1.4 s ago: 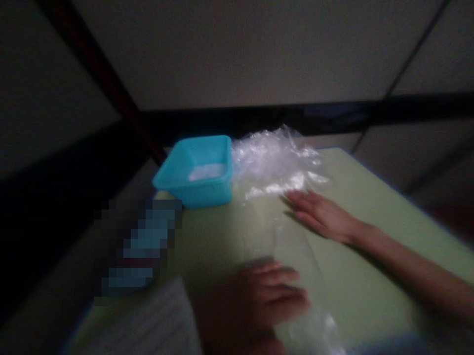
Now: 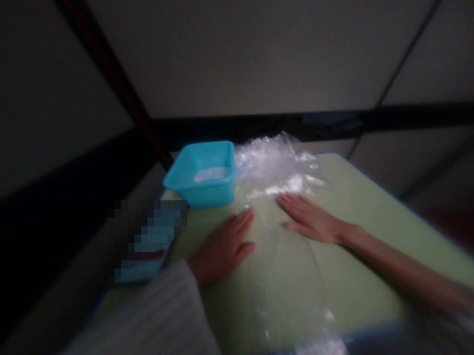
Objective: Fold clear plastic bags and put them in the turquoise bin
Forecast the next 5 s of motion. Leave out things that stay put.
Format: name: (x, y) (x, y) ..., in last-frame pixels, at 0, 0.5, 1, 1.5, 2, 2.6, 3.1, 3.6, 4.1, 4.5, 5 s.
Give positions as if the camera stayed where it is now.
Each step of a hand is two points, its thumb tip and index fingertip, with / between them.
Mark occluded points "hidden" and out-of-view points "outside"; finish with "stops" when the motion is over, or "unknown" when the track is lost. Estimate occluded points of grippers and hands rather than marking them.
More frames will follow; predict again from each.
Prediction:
clear plastic bag: (285, 261) (285, 261) (285, 261) (285, 267) (285, 263) (284, 256) (283, 237) (278, 223) (275, 227) (277, 233) (277, 232)
left hand: (253, 243)/(255, 215) (251, 236)/(256, 210) (280, 308)/(289, 252) (242, 220)/(266, 231) (254, 231)/(272, 246) (254, 234)/(270, 241) (267, 259)/(273, 249) (263, 230)/(272, 238) (257, 226)/(266, 231) (256, 236)/(267, 240) (250, 229)/(260, 234)
right hand: (287, 229)/(277, 200) (289, 230)/(277, 202) (291, 226)/(278, 200) (293, 242)/(289, 243) outside/(311, 351) (318, 285)/(319, 291) (309, 237)/(309, 240) (322, 229)/(305, 222) (296, 217)/(300, 230) (300, 237)/(299, 222) (303, 237)/(298, 211)

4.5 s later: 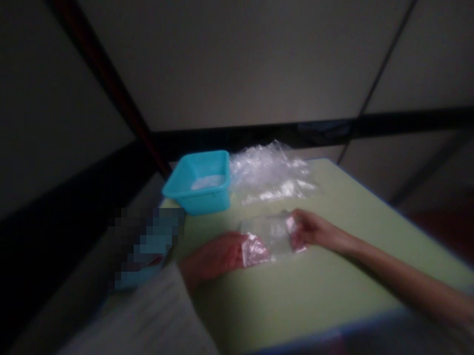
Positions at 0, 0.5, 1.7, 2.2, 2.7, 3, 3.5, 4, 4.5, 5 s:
left hand: (251, 240)/(262, 244) (245, 234)/(255, 238) (250, 246)/(252, 218) (244, 234)/(246, 210) (241, 228)/(241, 216) (245, 220)/(241, 227) (249, 215)/(247, 218) (254, 227)/(248, 214) (246, 232)/(252, 218) (244, 222)/(242, 227)
right hand: (292, 239)/(291, 225) (295, 239)/(291, 215) (293, 233)/(283, 214) (291, 225)/(282, 209) (291, 228)/(279, 213) (293, 229)/(279, 215) (293, 228)/(281, 215) (293, 226)/(281, 212) (293, 227)/(281, 212) (295, 219)/(287, 209)

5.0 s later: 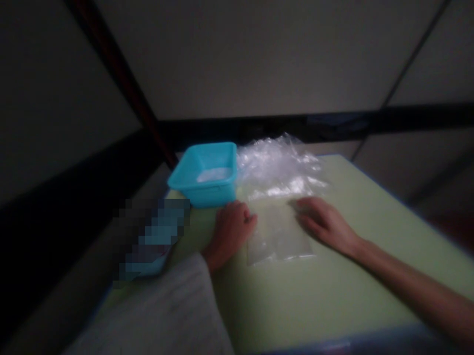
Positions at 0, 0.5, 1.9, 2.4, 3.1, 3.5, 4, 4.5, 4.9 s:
left hand: (250, 218)/(248, 222) (246, 212)/(244, 211) (271, 205)/(262, 211) (256, 202)/(248, 208) (251, 219)/(251, 197) (253, 218)/(246, 225) (249, 216)/(250, 222) (259, 231)/(252, 216) (258, 244)/(251, 215)
right hand: (303, 218)/(296, 206) (307, 215)/(301, 206) (306, 214)/(303, 196) (300, 210)/(297, 191) (297, 214)/(292, 200) (297, 214)/(292, 200) (297, 214)/(292, 198) stops

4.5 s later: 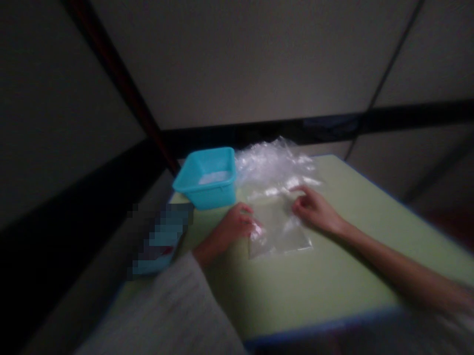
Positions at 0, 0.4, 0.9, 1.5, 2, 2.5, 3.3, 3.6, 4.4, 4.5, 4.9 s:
left hand: (259, 228)/(251, 215) (258, 240)/(251, 214) (249, 236)/(246, 206) (258, 238)/(258, 219) (272, 251)/(272, 220) (271, 260)/(269, 223) (243, 219)/(246, 217) (241, 211)/(244, 215) (246, 208)/(248, 211) (248, 206)/(251, 209) (254, 207)/(253, 208)
right hand: (295, 209)/(290, 195) (295, 209)/(290, 195) (296, 212)/(291, 198) (299, 210)/(293, 200) (283, 240)/(272, 210) (289, 259)/(274, 214) (284, 229)/(276, 207) (284, 223)/(277, 209) (266, 213)/(259, 206) (265, 212)/(257, 200) (262, 208)/(257, 197)

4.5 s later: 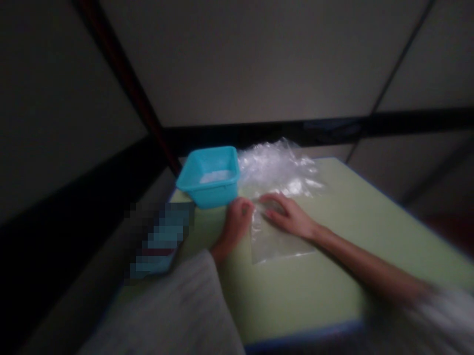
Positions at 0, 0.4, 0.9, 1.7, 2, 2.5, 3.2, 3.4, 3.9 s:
left hand: (250, 207)/(253, 209) (257, 208)/(256, 209) (261, 226)/(260, 231) (268, 235)/(268, 229) (270, 237)/(272, 230) (270, 237)/(273, 230) (251, 224)/(254, 217) (252, 224)/(252, 210) (256, 230)/(260, 216)
right hand: (268, 213)/(260, 201) (265, 209)/(260, 198) (266, 206)/(261, 193) (268, 206)/(263, 191) (268, 207)/(263, 192) (268, 207)/(263, 192) (266, 209)/(261, 195) (267, 210)/(262, 194) (275, 208)/(269, 200)

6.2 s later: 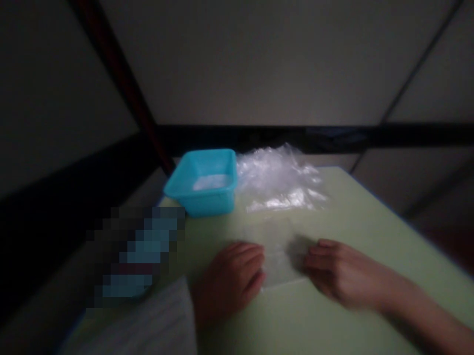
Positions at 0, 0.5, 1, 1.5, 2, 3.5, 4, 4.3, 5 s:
clear plastic bag: (280, 253) (282, 242) (286, 268) (281, 269) (286, 255) (278, 265) (274, 264) (272, 263) (277, 260)
left hand: (261, 274)/(269, 267) (258, 280)/(269, 260) (262, 277)/(260, 299) (254, 242)/(249, 254) (253, 259)/(263, 245) (244, 240)/(253, 235) (242, 239)/(250, 234) (243, 241)/(251, 235) (252, 261)/(259, 232)
right hand: (309, 277)/(315, 287) (312, 259)/(307, 261) (322, 253)/(323, 260) (295, 233)/(302, 239) (305, 226)/(303, 225) (314, 293)/(283, 227) (306, 292)/(280, 227) unknown

